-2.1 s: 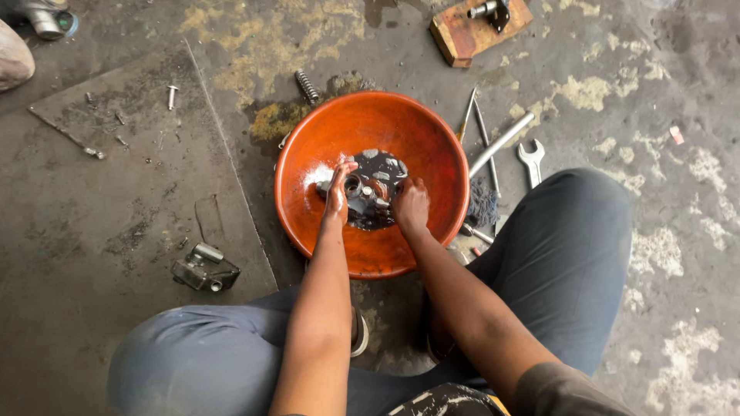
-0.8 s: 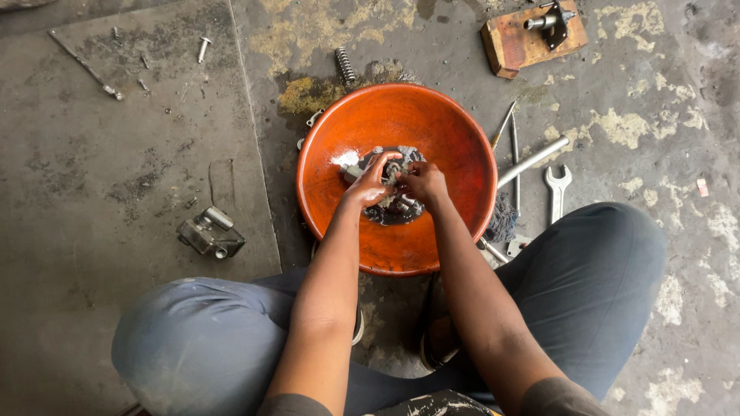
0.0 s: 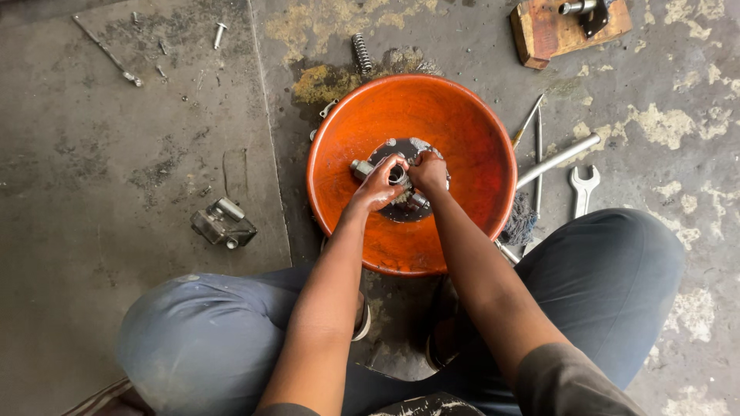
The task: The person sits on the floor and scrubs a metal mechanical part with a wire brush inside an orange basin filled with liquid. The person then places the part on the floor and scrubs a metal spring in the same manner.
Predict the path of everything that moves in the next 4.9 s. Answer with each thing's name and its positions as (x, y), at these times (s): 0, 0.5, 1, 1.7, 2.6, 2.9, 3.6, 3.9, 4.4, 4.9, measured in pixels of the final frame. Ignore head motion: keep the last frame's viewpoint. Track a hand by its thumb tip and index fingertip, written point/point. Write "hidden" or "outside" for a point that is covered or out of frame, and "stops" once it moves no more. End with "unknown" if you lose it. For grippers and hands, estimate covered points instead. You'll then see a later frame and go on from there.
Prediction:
small grey scrubbing wad: (414, 163) (410, 177) (412, 171) (413, 172) (417, 176) (425, 144) (426, 205) (420, 180) (406, 188) (434, 199)
left hand: (403, 189)/(405, 170) (395, 192)/(405, 169) (411, 188)/(410, 146) (402, 189)/(405, 166) (404, 167)/(404, 174) (397, 158)/(399, 167) (410, 161)/(409, 165) (410, 160)/(407, 161) (406, 159)/(408, 163) (410, 186)/(412, 166)
right hand: (405, 165)/(420, 169) (415, 170)/(403, 161) (405, 172)/(409, 174) (411, 168)/(414, 168) (439, 156)/(449, 166) (436, 144)/(444, 126) (421, 216)/(417, 198) (425, 177)/(418, 178) (398, 190)/(415, 189) (430, 202)/(424, 196)

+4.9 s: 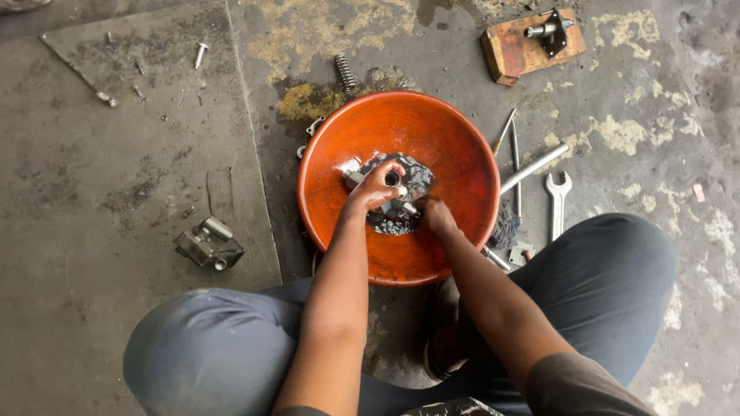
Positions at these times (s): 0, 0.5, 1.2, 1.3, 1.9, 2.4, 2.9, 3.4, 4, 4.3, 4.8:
small grey scrubbing wad: (421, 206) (424, 206) (399, 214) (396, 217) (417, 209) (398, 227) (401, 205) (412, 206) (402, 217) (413, 203) (404, 198)
left hand: (402, 194)/(403, 174) (398, 166)/(389, 155) (397, 163)/(388, 153) (392, 163)/(387, 153) (396, 165)/(388, 152) (398, 162)/(389, 151) (397, 164)/(387, 151) (394, 163)/(383, 149) (391, 161)/(380, 148) (394, 163)/(384, 150) (391, 157)/(382, 147)
right hand: (418, 208)/(412, 203) (416, 206)/(416, 205) (391, 233)/(390, 216) (391, 244)/(392, 226) (412, 223)/(424, 210) (404, 220)/(403, 220) (391, 209)/(400, 202) (421, 208)/(418, 200) (403, 229)/(403, 224) (412, 204)/(412, 204) (395, 207)/(403, 198)

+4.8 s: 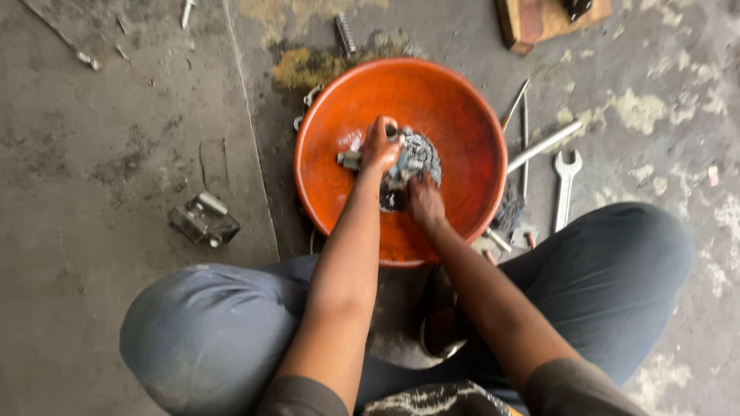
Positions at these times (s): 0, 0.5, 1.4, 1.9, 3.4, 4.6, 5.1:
small grey scrubbing wad: (414, 179) (404, 195) (438, 171) (424, 186) (418, 195) (410, 203) (440, 179)
left hand: (402, 137)/(391, 126) (399, 143)/(394, 131) (406, 148)/(399, 134) (404, 147)/(397, 133) (405, 140)/(394, 129) (407, 143)/(395, 143) (383, 129)/(379, 138)
right hand: (405, 189)/(414, 180) (404, 212)/(404, 205) (444, 186)/(444, 171) (415, 195)/(425, 180) (427, 183)/(422, 191) (396, 225)/(407, 207) (444, 181)/(464, 166)

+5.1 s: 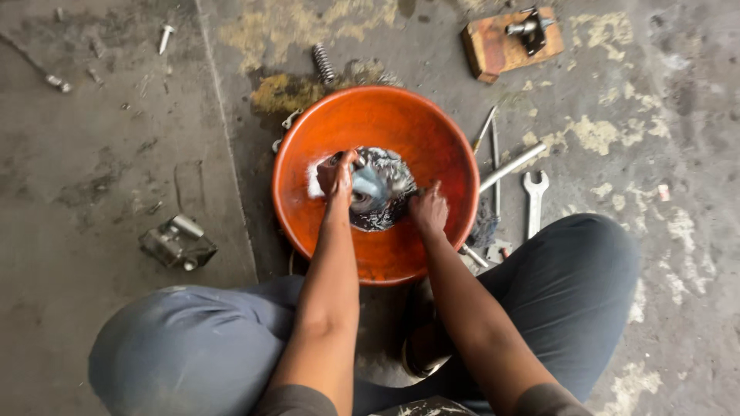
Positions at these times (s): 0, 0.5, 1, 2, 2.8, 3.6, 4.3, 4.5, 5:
grey metal valve body: (364, 188) (360, 195) (357, 200) (359, 220) (363, 224) (368, 219) (366, 222) stops
small grey scrubbing wad: (413, 200) (410, 193) (392, 191) (395, 207) (353, 211) (360, 209) stops
left hand: (352, 155)/(350, 164) (318, 187)/(332, 179) (324, 183)/(339, 180) (347, 179)/(353, 185) (353, 179)/(355, 185) (357, 179)/(356, 188) (354, 178)/(359, 186) stops
right hand: (417, 201)/(434, 186) (396, 193)/(393, 197) (381, 212)/(382, 187) (387, 230)/(391, 218) (359, 224)/(349, 214) (363, 216)/(360, 207) (370, 218)/(350, 211) (385, 224)/(361, 217) (356, 214)/(368, 211)

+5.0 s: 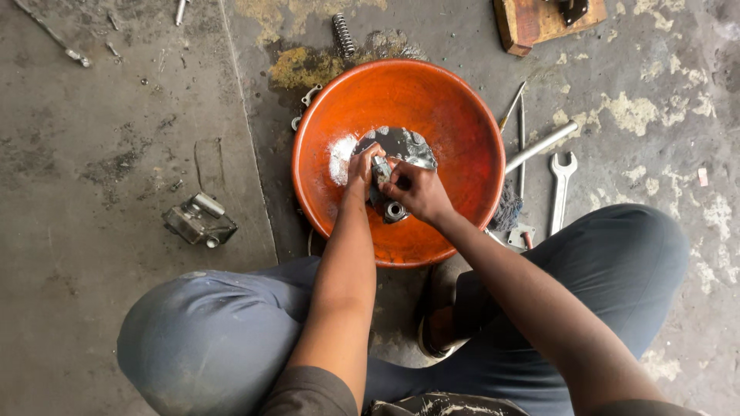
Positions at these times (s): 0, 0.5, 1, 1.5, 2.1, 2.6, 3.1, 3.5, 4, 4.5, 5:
grey metal valve body: (387, 192) (389, 194) (391, 200) (388, 196) (386, 196) (380, 192) (372, 185) (365, 189) (368, 189) (360, 182) (360, 176)
small grey scrubbing wad: (385, 179) (386, 179) (388, 183) (389, 187) (403, 175) (422, 172) (404, 187) (396, 185) (400, 180) (393, 178) (396, 192)
left hand: (379, 148)/(383, 156) (378, 146)/(384, 156) (382, 149)/(386, 158) (380, 148)/(384, 158) (374, 149)/(380, 156) (375, 149)/(380, 157) (380, 145)/(384, 150) (375, 146)/(379, 148) (380, 146)/(385, 148) (381, 141)/(377, 143) (373, 133)/(363, 146)
right hand: (383, 188)/(396, 185) (398, 190)/(384, 181) (389, 181)/(392, 188) (388, 193)/(397, 188) (424, 174)/(406, 166) (418, 193)/(419, 172) (408, 185)/(404, 183) (392, 182)/(384, 176) (410, 185)/(404, 180) (400, 196)/(393, 189) (394, 192)/(392, 185)

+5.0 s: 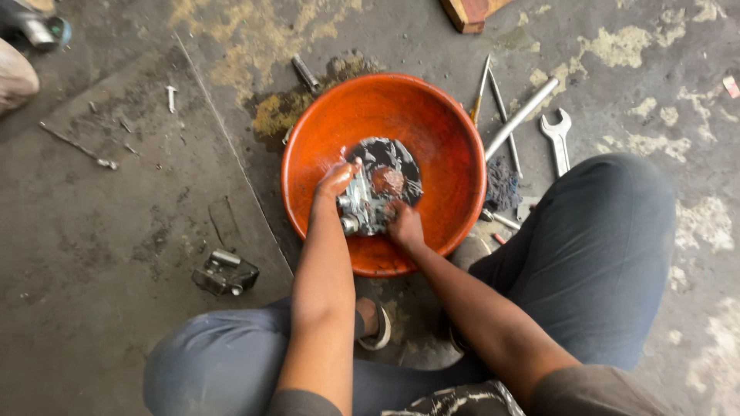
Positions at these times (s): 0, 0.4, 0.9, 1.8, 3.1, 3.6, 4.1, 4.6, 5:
grey metal valve body: (360, 203) (360, 208) (360, 209) (363, 210) (369, 207) (374, 205) stops
small grey scrubbing wad: (388, 213) (380, 217) (420, 183) (390, 202) (411, 176) (402, 210) (368, 188) (371, 194) (365, 181)
left hand: (360, 161)/(356, 175) (360, 163)/(356, 176) (355, 169)/(351, 181) (364, 167)/(364, 169) (360, 164)/(358, 174) (362, 160)/(364, 166) (365, 157)/(368, 164) stops
right hand: (387, 212)/(384, 207) (387, 216)/(379, 210) (407, 209)/(405, 188) (385, 207)/(386, 206) (412, 201)/(410, 183) (401, 210)/(400, 207) (369, 191)/(368, 182) (374, 194)/(372, 190) (367, 190)/(358, 180)

